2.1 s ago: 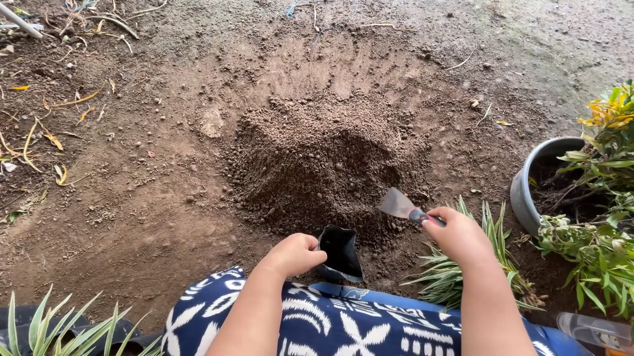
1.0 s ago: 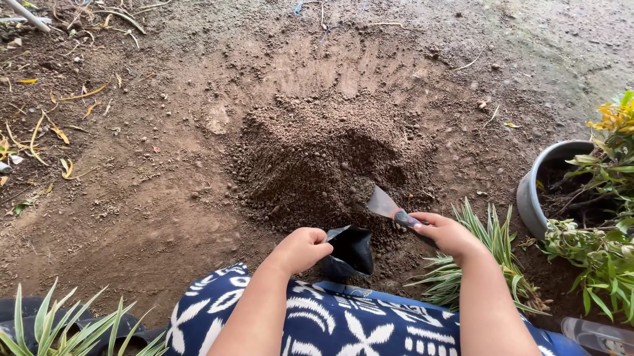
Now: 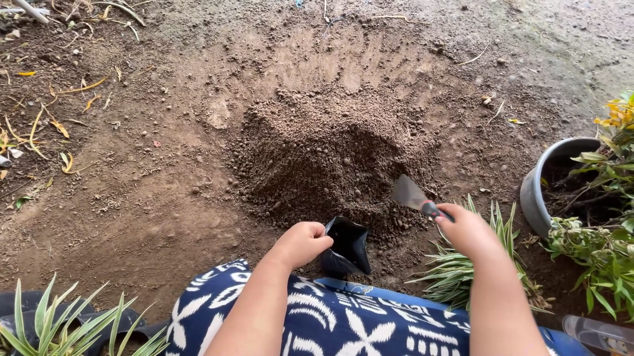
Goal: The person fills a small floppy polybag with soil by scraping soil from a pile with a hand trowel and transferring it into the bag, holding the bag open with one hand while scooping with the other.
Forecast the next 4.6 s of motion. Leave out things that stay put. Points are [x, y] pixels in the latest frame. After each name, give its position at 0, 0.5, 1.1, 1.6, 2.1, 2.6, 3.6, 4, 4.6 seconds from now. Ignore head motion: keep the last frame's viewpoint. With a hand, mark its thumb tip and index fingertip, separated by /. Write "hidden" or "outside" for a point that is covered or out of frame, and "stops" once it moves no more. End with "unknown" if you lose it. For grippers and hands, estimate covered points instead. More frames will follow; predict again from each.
metal hand trowel with red and black handle: [422, 204] [395, 210] [407, 215] [421, 185] [404, 200] [407, 201] [411, 212] [394, 229] [401, 218]
right hand: [434, 223]/[433, 211] [410, 225]/[406, 215] [441, 230]/[424, 216] [431, 209]/[431, 192] [417, 221]/[411, 206] [425, 217]/[420, 208] [433, 231]/[427, 212] [425, 247]/[415, 225] [412, 234]/[411, 222]

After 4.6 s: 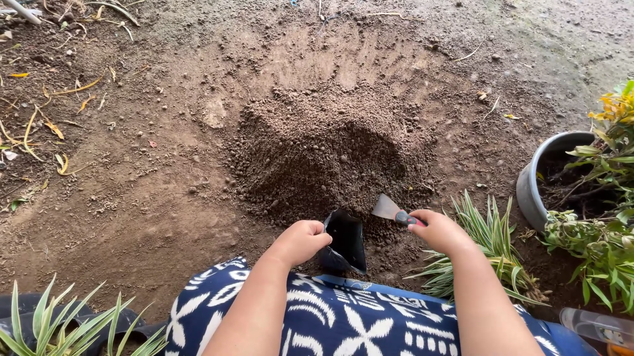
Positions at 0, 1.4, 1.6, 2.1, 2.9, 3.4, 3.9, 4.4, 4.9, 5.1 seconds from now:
metal hand trowel with red and black handle: [398, 215] [443, 174] [417, 184] [419, 202] [403, 212] [403, 214] [400, 212] [389, 212] [402, 210] [404, 214]
right hand: [409, 230]/[408, 218] [442, 202]/[452, 186] [417, 211]/[423, 193] [441, 222]/[439, 209] [427, 228]/[420, 214] [434, 233]/[420, 211] [414, 228]/[412, 215] [403, 228]/[400, 216] [424, 228]/[413, 211] [435, 227]/[421, 210]

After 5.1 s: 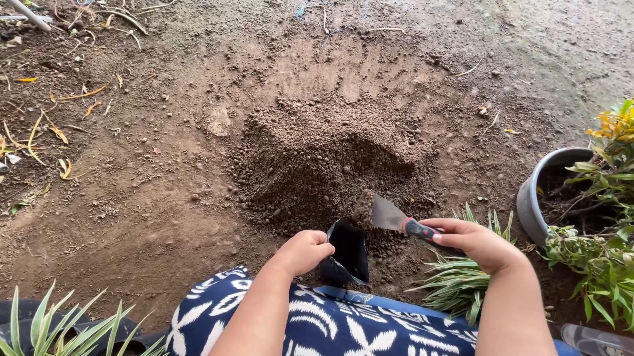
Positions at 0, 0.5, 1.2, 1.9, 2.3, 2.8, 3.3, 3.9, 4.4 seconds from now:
metal hand trowel with red and black handle: [405, 224] [413, 182] [400, 211] [413, 211] [415, 220] [404, 223] [400, 232] [400, 240] [390, 253]
small black polybag: [346, 253] [344, 253] [344, 252] [345, 253] [345, 253] [345, 255] [345, 258] [339, 289] [339, 289]
left hand: [330, 252]/[321, 262] [329, 252]/[319, 262] [331, 253]/[320, 263] [329, 251]/[323, 260] [332, 255]/[320, 263] [332, 255]/[320, 265] [333, 253]/[314, 266] [314, 253]/[299, 264] [343, 275]/[327, 278]
right hand: [436, 239]/[423, 222] [422, 208]/[427, 194] [423, 229]/[417, 218] [444, 235]/[433, 213] [428, 237]/[428, 226] [422, 237]/[417, 228] [403, 257]/[413, 231] [406, 271]/[415, 250] [405, 284]/[409, 265]

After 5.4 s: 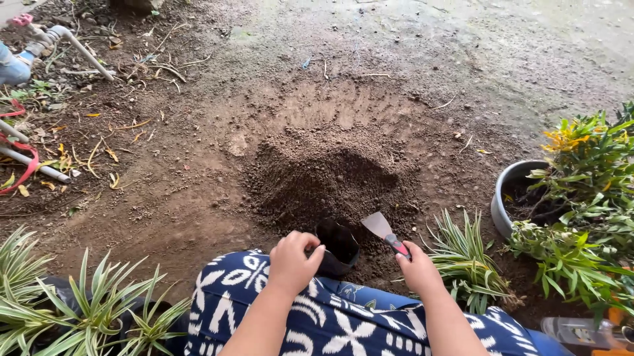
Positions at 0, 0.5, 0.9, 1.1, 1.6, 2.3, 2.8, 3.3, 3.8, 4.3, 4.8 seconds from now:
metal hand trowel with red and black handle: [387, 235] [383, 242] [382, 237] [388, 237] [385, 229] [379, 234] [367, 225] [384, 226] [386, 219] [382, 234] [392, 211]
small black polybag: [338, 247] [336, 242] [338, 239] [338, 240] [336, 234] stops
left hand: [323, 250]/[318, 249] [329, 240]/[316, 263] [327, 244]/[321, 257] [327, 243]/[323, 255] [322, 239]/[322, 251] stops
right hand: [398, 257]/[403, 244] [395, 262]/[400, 251] [388, 258]/[394, 247] [397, 258]/[400, 248] [408, 260]/[401, 238] [388, 257]/[388, 253] [368, 239]/[372, 236] [389, 242]/[396, 233] [394, 238]/[399, 229] [390, 251]/[395, 243] [401, 234]/[406, 220]

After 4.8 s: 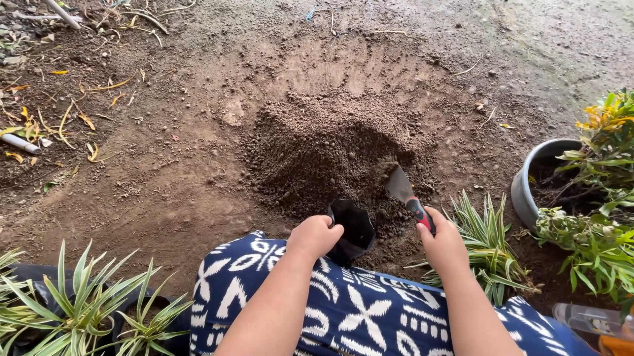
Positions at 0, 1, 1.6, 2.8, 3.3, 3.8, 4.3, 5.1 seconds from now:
metal hand trowel with red and black handle: [409, 199] [405, 218] [403, 215] [410, 208] [400, 218] [408, 203] [410, 209] [409, 190]
right hand: [419, 226]/[424, 209] [412, 236]/[414, 226] [422, 236]/[419, 221] [428, 230]/[428, 215] [412, 238]/[416, 225] [414, 226]/[420, 212] [423, 230]/[426, 215] [417, 219]/[423, 201]

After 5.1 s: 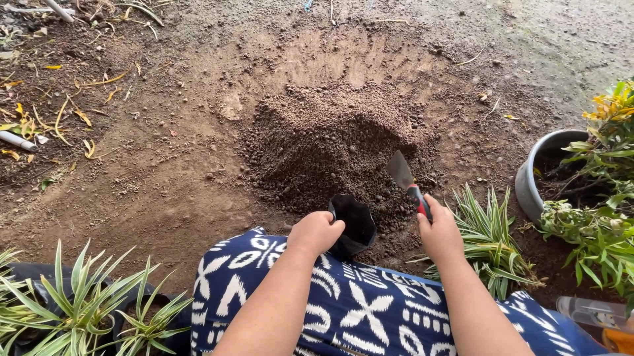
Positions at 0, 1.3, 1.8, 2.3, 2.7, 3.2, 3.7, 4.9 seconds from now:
metal hand trowel with red and black handle: [410, 186] [406, 209] [421, 151] [393, 192] [413, 208] [404, 209] [420, 214] [403, 214]
right hand: [418, 216]/[424, 197] [438, 236]/[433, 213] [424, 176]/[435, 160] [409, 222]/[402, 199] [423, 236]/[420, 218] [410, 235]/[414, 215] [441, 251]/[440, 217] [407, 241]/[411, 221]

